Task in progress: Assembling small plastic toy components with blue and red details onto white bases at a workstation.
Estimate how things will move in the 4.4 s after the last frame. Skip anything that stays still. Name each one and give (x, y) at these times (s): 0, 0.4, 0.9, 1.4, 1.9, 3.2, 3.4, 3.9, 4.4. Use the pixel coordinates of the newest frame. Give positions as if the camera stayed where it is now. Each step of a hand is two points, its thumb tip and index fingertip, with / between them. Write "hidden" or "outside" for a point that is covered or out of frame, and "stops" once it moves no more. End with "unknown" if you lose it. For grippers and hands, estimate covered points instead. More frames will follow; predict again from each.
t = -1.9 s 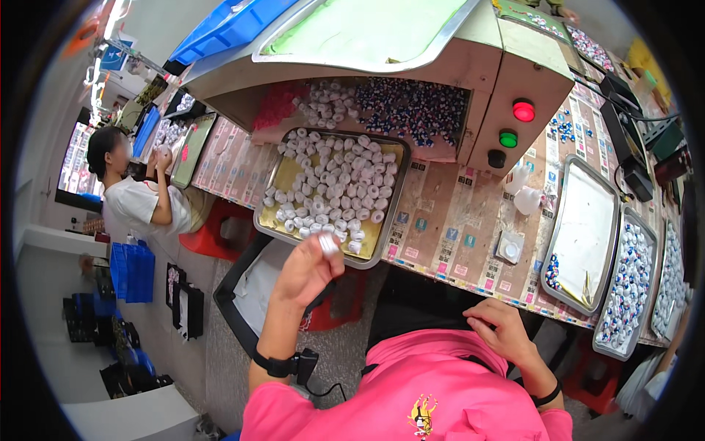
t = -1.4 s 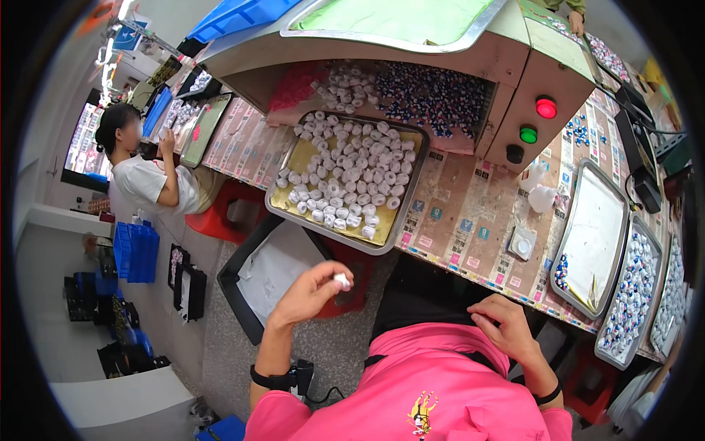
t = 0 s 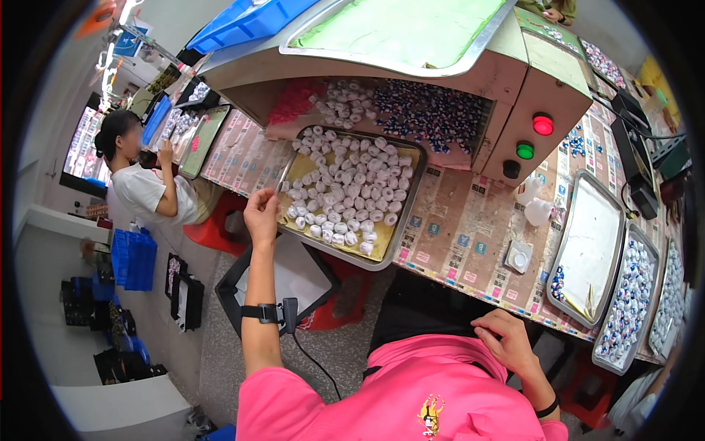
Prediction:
left hand: (281, 199)/(280, 193) (297, 215)/(292, 201) (355, 216)/(349, 186) (371, 191)/(371, 182) (345, 225)/(342, 219) (358, 193)/(365, 181) (360, 188)/(365, 177) (387, 161)/(397, 150) (364, 174)/(367, 154)

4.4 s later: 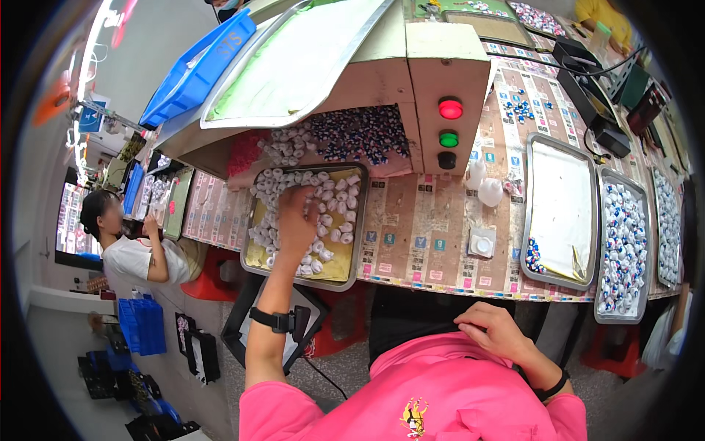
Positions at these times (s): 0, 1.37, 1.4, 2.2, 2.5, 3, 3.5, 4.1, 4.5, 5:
left hand: (315, 205)/(313, 187) (295, 139)/(282, 122) (296, 138)/(284, 120) (277, 149)/(266, 140) (287, 174)/(290, 169) (315, 223)/(316, 227) (296, 222)/(301, 225) (312, 244)/(311, 242) (329, 317)/(331, 315) (327, 247)/(325, 238)
right hand: (466, 328)/(461, 321) (470, 331)/(466, 325) (471, 331)/(467, 325) (472, 324)/(468, 318) (472, 327)/(468, 321) (467, 335)/(463, 330) (467, 340)/(463, 334) (470, 341)/(466, 336) (466, 344)/(462, 339) (471, 355)/(466, 350)

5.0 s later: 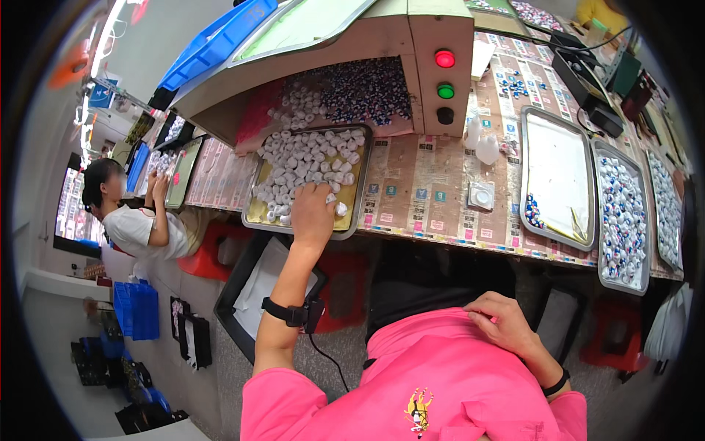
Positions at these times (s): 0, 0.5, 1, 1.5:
handful of white plastic toy bases: hidden hidden (296, 179) (273, 191)
left hand: (331, 202)/(329, 192) (324, 192)/(315, 172) (308, 176)/(307, 168) (265, 181)/(280, 177)
right hand: (476, 315)/(471, 309) (481, 332)/(478, 326) (552, 339)/(555, 330) (637, 371)/(661, 312)

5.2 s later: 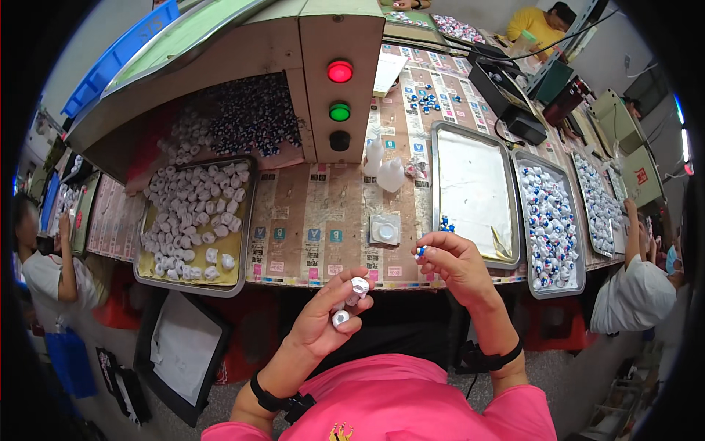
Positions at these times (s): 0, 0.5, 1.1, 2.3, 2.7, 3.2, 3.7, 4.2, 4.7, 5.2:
handful of white plastic toy bases: (349, 302) (344, 305) (342, 307) (344, 301) (343, 301) (344, 298) (342, 318) (341, 304) (343, 298) (342, 307)
blue and red toy component: (421, 251) (399, 231) (391, 231) (374, 292) (374, 297) (376, 295) (374, 296) (377, 300) stops
left hand: (347, 283)/(362, 270) (345, 287)/(358, 273) (343, 287)/(354, 276) (358, 295)/(363, 279) (362, 300)/(364, 285) (368, 294)/(371, 284) (348, 286)/(365, 283) (361, 293)/(374, 287) (358, 292)/(360, 293) (367, 300)/(362, 297)
right hand: (430, 249)/(420, 242) (408, 235)/(404, 226) (401, 234)/(398, 226) (386, 295)/(382, 282) (385, 301)/(381, 289) (387, 309)/(382, 299) (385, 307)/(382, 300) (389, 309)/(385, 304) (389, 307)/(388, 296) (390, 304)/(386, 295)

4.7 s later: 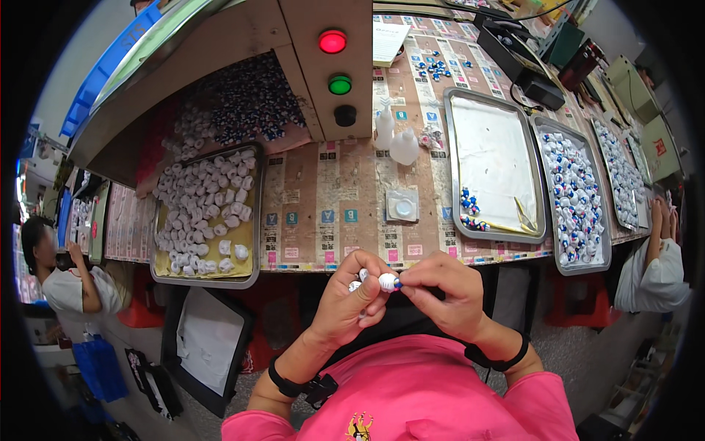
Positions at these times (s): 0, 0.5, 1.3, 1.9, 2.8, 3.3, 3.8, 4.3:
handful of white plastic toy bases: (359, 283) (360, 291) (364, 301) (374, 299) (383, 295) (356, 317) (361, 310) (360, 304)
blue and red toy component: (397, 283) (398, 283) (410, 282) (415, 274) (413, 291) (580, 252) hidden hidden
left hand: (374, 276)/(378, 276) (385, 284)/(381, 280) (376, 263)/(381, 266) (411, 285)/(409, 256) (406, 275)/(406, 275) (366, 285)/(380, 289) (365, 286)/(386, 278) (353, 277)/(379, 278)
right hand: (409, 289)/(407, 278) (410, 286)/(406, 276) (415, 286)/(411, 271) (426, 271)/(415, 266) (423, 285)/(416, 286) (582, 254)/(584, 249) (550, 243)/(551, 236) (476, 214)/(477, 204)

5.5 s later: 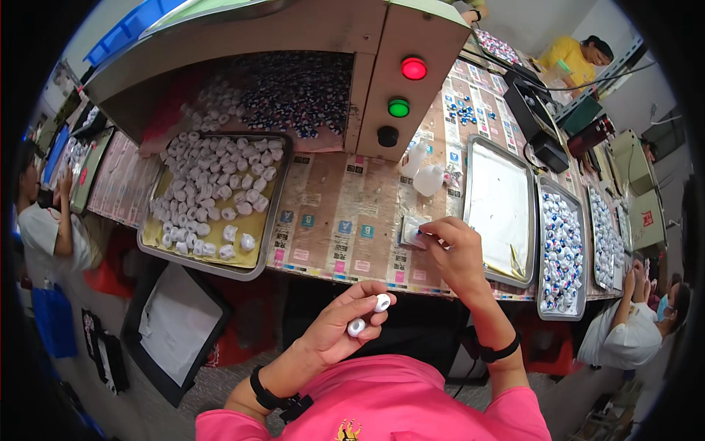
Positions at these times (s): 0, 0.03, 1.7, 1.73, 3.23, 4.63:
blue and red toy component: (420, 234) (420, 233) (398, 305) (400, 305) hidden hidden
blue and red toy component: hidden hidden hidden hidden (471, 237) (420, 235)
left hand: (373, 296)/(383, 287) (374, 296)/(384, 287) (388, 313)/(389, 292) (389, 314)/(389, 293) (357, 277)/(389, 279) (364, 290)/(376, 276)
right hand: (427, 236)/(427, 229) (427, 236)/(427, 229) (407, 310)/(409, 300) (408, 309)/(410, 299) (475, 246)/(477, 235) (431, 239)/(429, 232)

